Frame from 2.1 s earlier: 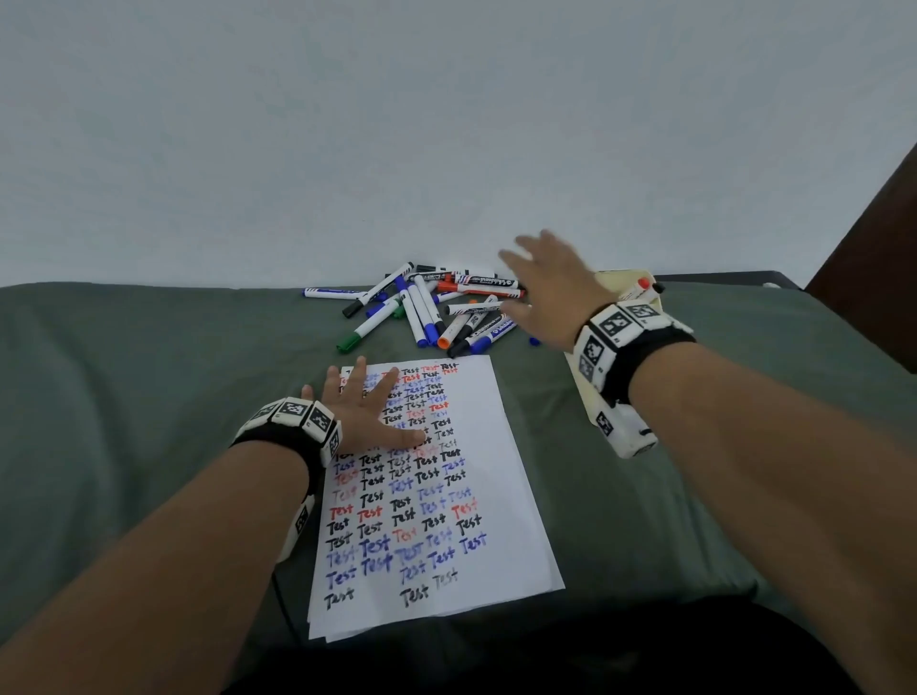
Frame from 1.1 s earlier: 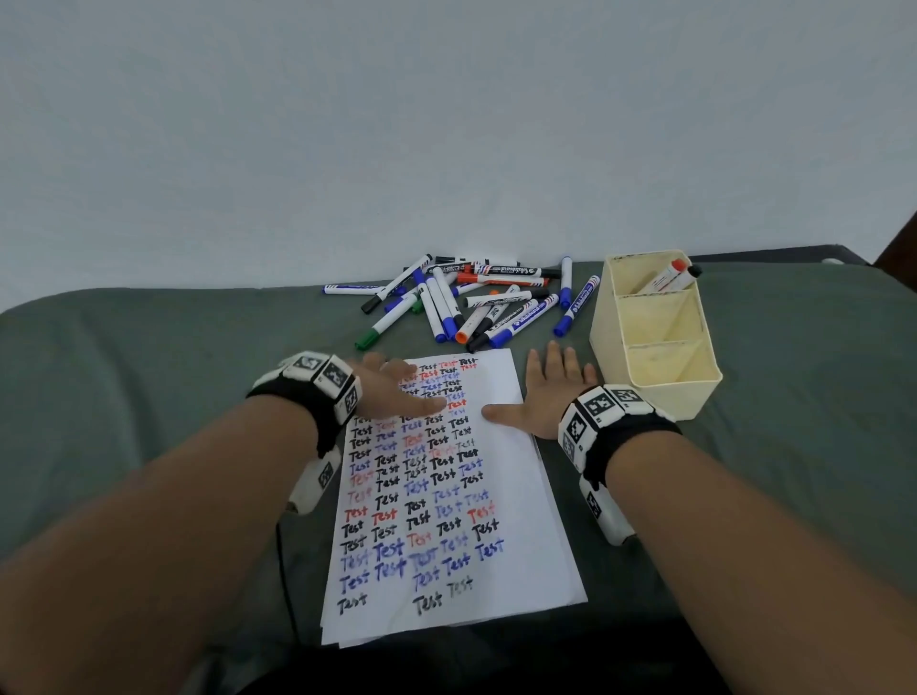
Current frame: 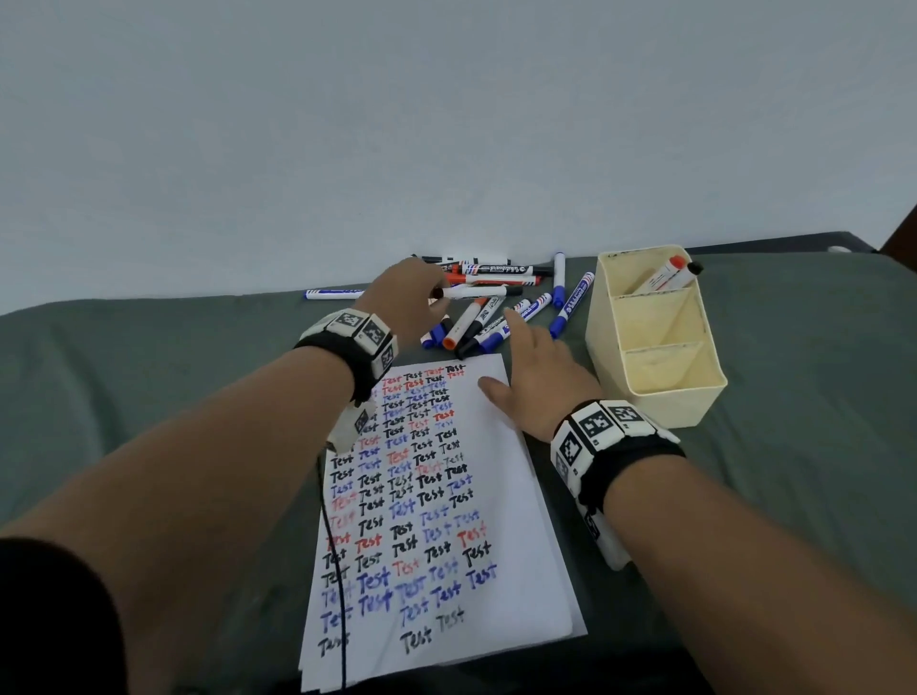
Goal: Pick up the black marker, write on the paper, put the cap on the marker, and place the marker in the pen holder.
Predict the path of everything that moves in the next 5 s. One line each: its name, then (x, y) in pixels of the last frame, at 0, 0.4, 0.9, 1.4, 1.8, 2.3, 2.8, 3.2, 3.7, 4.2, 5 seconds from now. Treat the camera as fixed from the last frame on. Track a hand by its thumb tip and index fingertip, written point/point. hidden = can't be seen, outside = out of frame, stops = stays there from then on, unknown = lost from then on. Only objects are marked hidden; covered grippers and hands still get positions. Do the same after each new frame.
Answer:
black marker: (479, 291) (427, 369) (487, 369) (466, 372) (463, 381) (464, 381) (461, 381) (462, 371) (482, 367) (482, 315) (501, 335)
left hand: (444, 295)/(444, 291) (438, 369)/(449, 356) (448, 384)/(457, 326) (432, 376)/(425, 379) (417, 403)/(408, 384) (214, 403)/(219, 406) (250, 425)/(254, 412) (312, 405)/(299, 376) (431, 441)/(403, 376) (431, 442)/(406, 376) (430, 442)/(411, 376)
right hand: (479, 377)/(508, 308) (479, 374)/(469, 332) (468, 371)/(453, 347) (470, 375)/(462, 355) (468, 387)/(461, 365) (472, 386)/(467, 365) (470, 387)/(467, 365) (472, 379)/(471, 364) (481, 367)/(462, 354) (470, 314)/(461, 308) (473, 346)/(477, 345)

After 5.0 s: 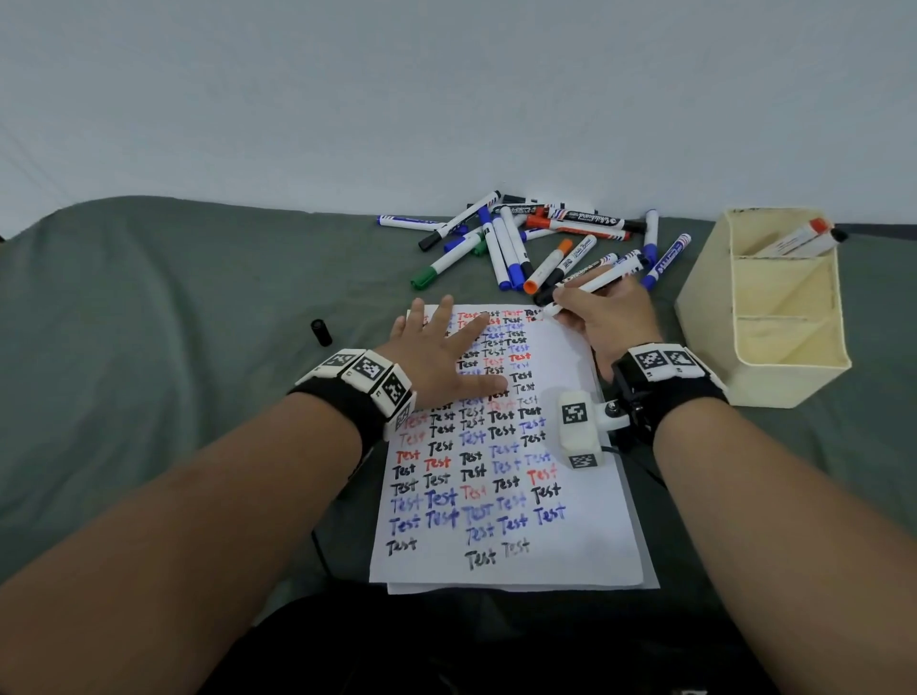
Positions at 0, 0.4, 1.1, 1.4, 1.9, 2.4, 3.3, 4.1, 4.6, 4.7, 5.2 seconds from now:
black marker: (595, 284) (593, 285) (595, 286) (596, 287) (600, 285) (607, 283) (609, 284) (626, 297) (630, 307) (627, 305) (599, 300)
left hand: (507, 381)/(485, 316) (508, 380)/(484, 315) (509, 380)/(485, 314) (508, 382)/(485, 314) (507, 381)/(484, 314) (506, 381)/(484, 315) (505, 381)/(483, 315) (506, 382)/(485, 315) (509, 382)/(483, 315) (505, 379)/(482, 314) (450, 344)/(431, 296)
right hand: (558, 293)/(561, 292) (554, 294)/(556, 296) (559, 295)/(559, 295) (561, 297)/(561, 299) (563, 297)/(563, 301) (567, 297)/(565, 302) (573, 297)/(574, 300) (571, 296)/(582, 295) (580, 302)/(588, 304) (578, 302)/(587, 301) (548, 299)/(556, 301)

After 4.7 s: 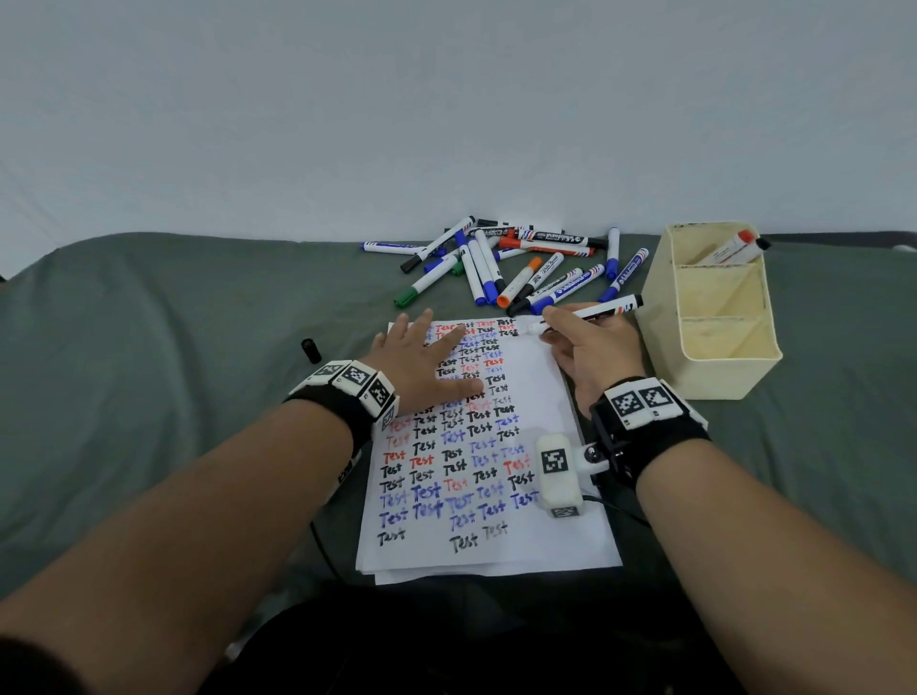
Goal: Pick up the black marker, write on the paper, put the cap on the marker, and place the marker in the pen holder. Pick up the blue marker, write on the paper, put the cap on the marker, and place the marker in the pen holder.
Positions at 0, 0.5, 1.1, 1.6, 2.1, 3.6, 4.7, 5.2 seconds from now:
black marker: (587, 312) (561, 309) (530, 296) (540, 269) (545, 275) (703, 196) (674, 237) (674, 237)
black marker cap: (311, 350) (311, 350) (344, 333) (432, 289) (463, 291) hidden hidden hidden
left hand: (482, 384)/(461, 328) (431, 355)/(413, 312) (347, 342)/(348, 332) (421, 296)/(432, 286) (453, 297)/(466, 294) (474, 389)/(432, 332) (477, 375)/(433, 328) (532, 294)/(537, 260)
right hand: (544, 311)/(552, 311) (515, 310)/(523, 311) (499, 304)/(501, 298) (509, 280)/(517, 269) (510, 289)/(522, 276) (697, 214)/(691, 164) (537, 397)/(583, 337) (542, 413)/(587, 346)

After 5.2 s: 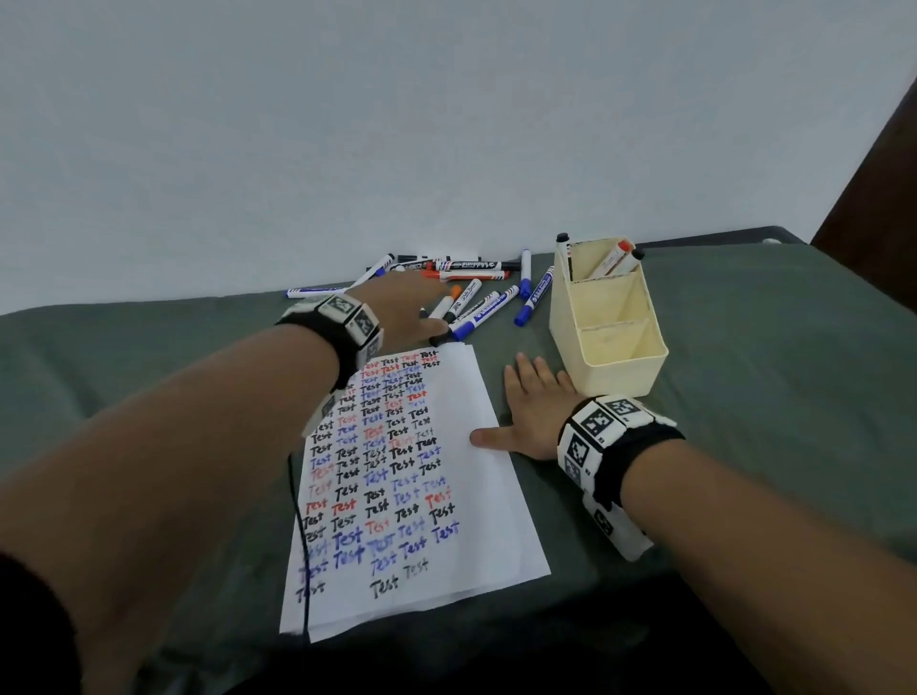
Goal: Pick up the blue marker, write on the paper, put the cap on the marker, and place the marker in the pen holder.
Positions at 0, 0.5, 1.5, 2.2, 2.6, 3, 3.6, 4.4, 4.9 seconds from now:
blue marker: (534, 295) (534, 295) (514, 283) (516, 294) (425, 339) (350, 360) (333, 361) (391, 319) (467, 301)
blue marker cap: (523, 315) (523, 315) (498, 305) (489, 308) (376, 338) (309, 360) (260, 370) (231, 421) (227, 421)
white marker with blue cap: (526, 274) (526, 274) (515, 272) (507, 280) stops
left hand: (448, 322)/(450, 289) (523, 314)/(534, 285) (499, 311)/(494, 298) (478, 311)/(484, 297) (377, 344)/(400, 332) (330, 356)/(346, 344) (314, 364)/(296, 319) (236, 429)/(250, 407) (383, 420)/(359, 365)
right hand: (471, 435)/(508, 363) (471, 436)/(507, 365) (469, 434)/(507, 362) (468, 432)/(507, 361) (478, 369)/(482, 342) (393, 350)/(395, 351) (388, 354)/(404, 358) (393, 354)/(390, 287) (480, 275)/(469, 290)

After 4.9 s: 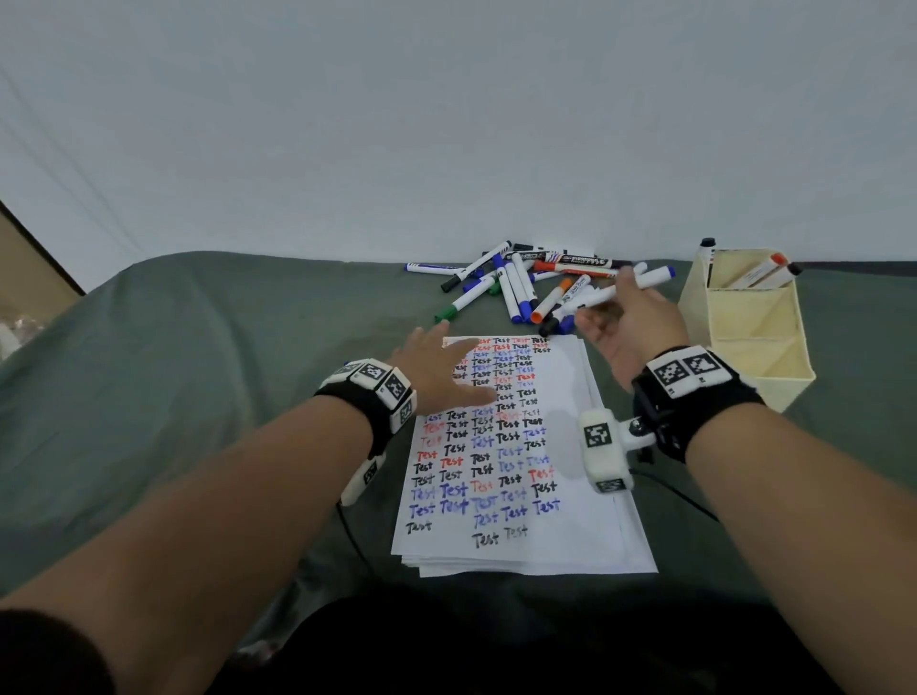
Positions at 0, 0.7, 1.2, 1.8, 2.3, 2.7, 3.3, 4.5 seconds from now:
blue marker: (616, 291) (591, 316) (590, 320) (592, 321) (596, 319) (596, 319) (601, 319) (610, 319)
right hand: (617, 270)/(601, 283) (556, 329)/(564, 322) (555, 330)/(563, 327) (557, 331)/(564, 328) (563, 331)/(569, 327) (562, 334)/(569, 328) (568, 332)/(573, 328) (569, 324)/(577, 321)

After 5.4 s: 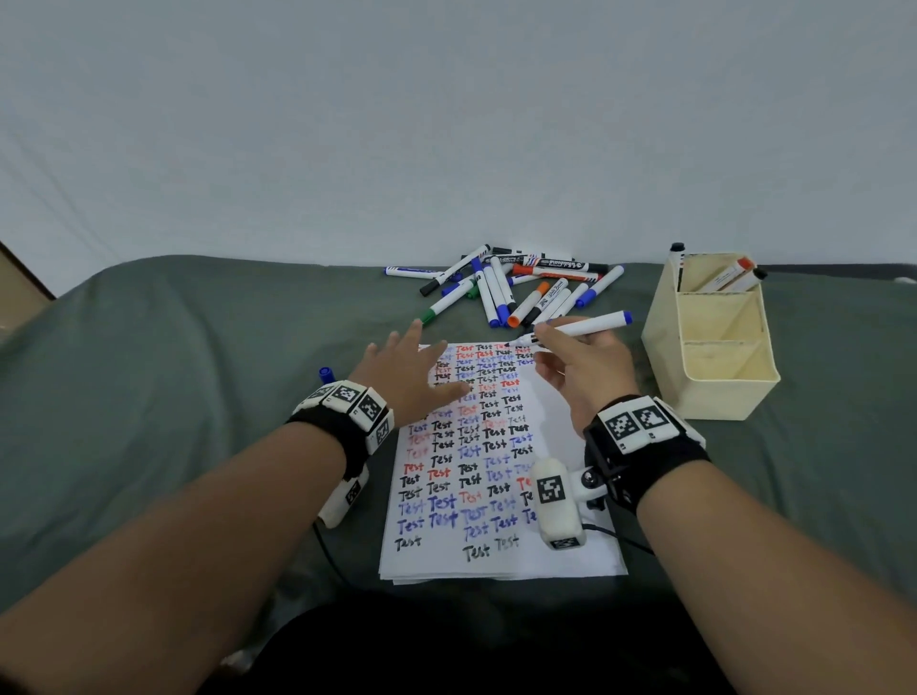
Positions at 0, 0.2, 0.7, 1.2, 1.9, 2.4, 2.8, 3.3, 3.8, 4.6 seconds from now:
blue marker: (576, 328) (567, 328) (545, 312) (566, 288) (605, 260) (588, 264) (711, 213) (712, 234) (699, 252) (681, 277)
blue marker cap: (327, 375) (343, 367) (390, 345) (483, 305) (516, 269) (532, 298) (678, 262) hidden hidden hidden
left hand: (466, 389)/(443, 343) (404, 378)/(396, 349) (380, 331)/(382, 339) (461, 292)/(471, 298) (482, 258)/(499, 266) (499, 312)/(496, 309) (490, 415)/(465, 358) (491, 411)/(459, 353) (492, 411)/(459, 353) (530, 329)/(511, 307)
right hand: (536, 327)/(544, 326) (531, 327)/(539, 328) (519, 314)/(518, 309) (538, 289)/(533, 291) (571, 256)/(569, 259) (567, 265)/(569, 265) (715, 216)/(766, 121) (706, 254)/(713, 178) (633, 269)/(639, 215) (548, 397)/(602, 345)

